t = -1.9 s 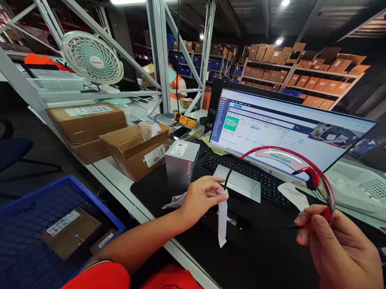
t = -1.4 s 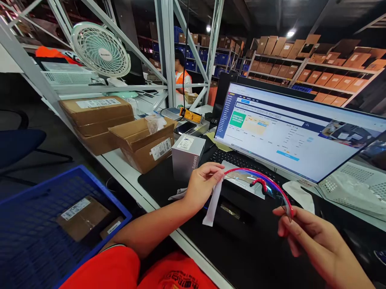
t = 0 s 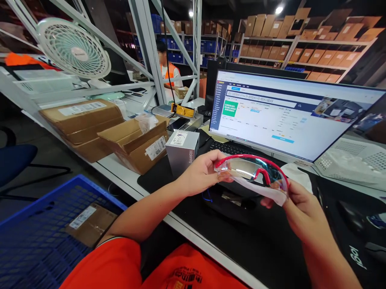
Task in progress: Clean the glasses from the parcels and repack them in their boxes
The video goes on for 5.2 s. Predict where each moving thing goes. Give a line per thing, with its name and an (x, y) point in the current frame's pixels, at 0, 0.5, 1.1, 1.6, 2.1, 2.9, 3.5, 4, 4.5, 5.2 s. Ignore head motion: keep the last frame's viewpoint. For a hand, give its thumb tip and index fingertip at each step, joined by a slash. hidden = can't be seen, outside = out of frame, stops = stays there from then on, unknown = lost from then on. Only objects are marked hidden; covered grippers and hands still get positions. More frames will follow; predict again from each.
red-framed sports sunglasses: (256, 172) (265, 167) (232, 178) (231, 190) (220, 200) (204, 191) hidden hidden hidden hidden
grey drawstring pouch: (180, 190) (180, 190) (190, 188) (189, 189) (184, 191) (182, 194) (186, 196) (194, 195) (213, 190) (229, 195)
left hand: (237, 180)/(228, 171) (216, 177)/(210, 178) (209, 191)/(207, 199) (205, 199)/(204, 208) (196, 203)/(200, 208) (191, 210)/(195, 213) (203, 223)/(200, 228) (194, 199)/(196, 199) (210, 217)/(207, 203) (200, 231)/(190, 239)
right hand: (273, 190)/(270, 192) (282, 174)/(279, 173) (250, 183)/(248, 185) (245, 191)/(242, 193) (238, 199)/(226, 194) (211, 191)/(205, 196) (202, 191)/(195, 195) (209, 202)/(204, 206) (225, 193)/(226, 205) (291, 183)/(283, 180)

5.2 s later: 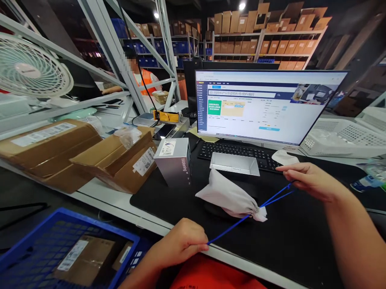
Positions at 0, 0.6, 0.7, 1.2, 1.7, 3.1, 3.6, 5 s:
grey drawstring pouch: (230, 197) (235, 181) (226, 179) (281, 159) (222, 203) (218, 214) (229, 204) (229, 204)
black zippered glasses case: (226, 212) (226, 212) (226, 212) (234, 208) (229, 226) (225, 219) (228, 209) (233, 206)
left hand: (208, 243)/(200, 252) (217, 184)/(219, 191) (218, 180)/(221, 187) (221, 218)/(223, 210) (220, 221)/(224, 215) (216, 230)/(216, 215) (216, 223)/(214, 206) (222, 218)/(220, 187)
right hand: (286, 171)/(278, 169) (250, 189)/(248, 155) (236, 194)/(228, 164) (266, 165)/(271, 153) (234, 205)/(230, 200) (221, 211)/(209, 208) (244, 225)/(228, 191) (255, 224)/(250, 203)

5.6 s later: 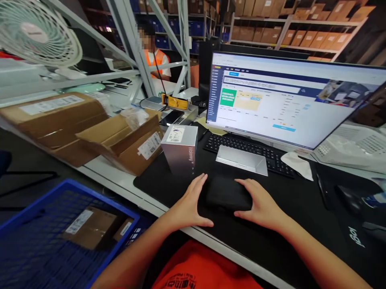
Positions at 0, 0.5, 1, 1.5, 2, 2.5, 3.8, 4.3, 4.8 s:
black zippered glasses case: (227, 195) (230, 199) (217, 193) (243, 213) (243, 234) (251, 208) (243, 185) (243, 191) (236, 189)
silver inner box tray: (242, 160) (242, 160) (242, 160) (242, 160) (242, 160) (242, 160) (243, 205) (244, 197) (237, 193)
left hand: (212, 220)/(208, 176) (200, 196)/(196, 207) unknown
right hand: (236, 213)/(234, 182) (239, 213)/(236, 186) (237, 212)/(230, 193) (264, 209)/(256, 196) (288, 237)/(270, 218) (278, 171)/(265, 160) (267, 170)/(268, 168) (261, 186)/(274, 195) (251, 215)/(261, 208)

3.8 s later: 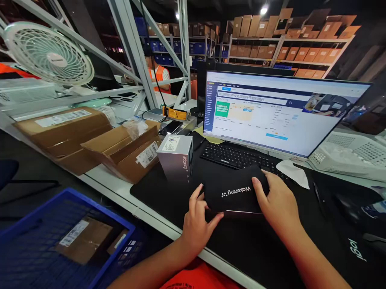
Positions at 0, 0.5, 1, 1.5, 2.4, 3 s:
black zippered glasses case: (235, 193) (237, 199) (230, 197) (234, 190) (233, 194) (244, 193)
silver inner box tray: (236, 214) (238, 206) (232, 202) (232, 194) (230, 198) (241, 200)
silver box sleeve with glasses picture: (176, 157) (176, 157) (176, 157) (177, 158) (190, 172) (193, 173)
left hand: (219, 211)/(210, 210) (217, 213)/(218, 198) (195, 168)/(171, 151) (156, 150)/(160, 152) (168, 161)/(169, 160) (175, 168)/(174, 168)
right hand: (257, 178)/(260, 176) (254, 194)/(267, 203) (245, 225)/(254, 217) (242, 209)/(259, 211) (241, 215)/(249, 214) (257, 230)/(271, 192)

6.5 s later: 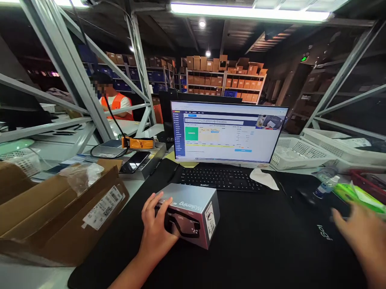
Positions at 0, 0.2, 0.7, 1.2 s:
right hand: (325, 202)/(331, 195) (304, 194)/(309, 186) (302, 196)/(304, 189) (302, 197)/(302, 190)

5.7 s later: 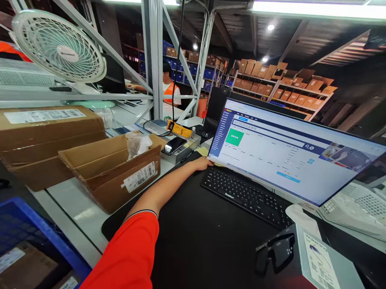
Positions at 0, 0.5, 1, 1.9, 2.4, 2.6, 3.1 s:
yellow sticky note pad: (205, 154) (209, 163) (213, 200) (199, 214) (203, 216) (203, 214) (209, 216)
left hand: (213, 168)/(215, 164) (202, 166)/(203, 162) (204, 204)/(211, 191) (206, 233)/(221, 225) (207, 232)/(222, 225) (205, 231)/(219, 228) (207, 228)/(213, 227)

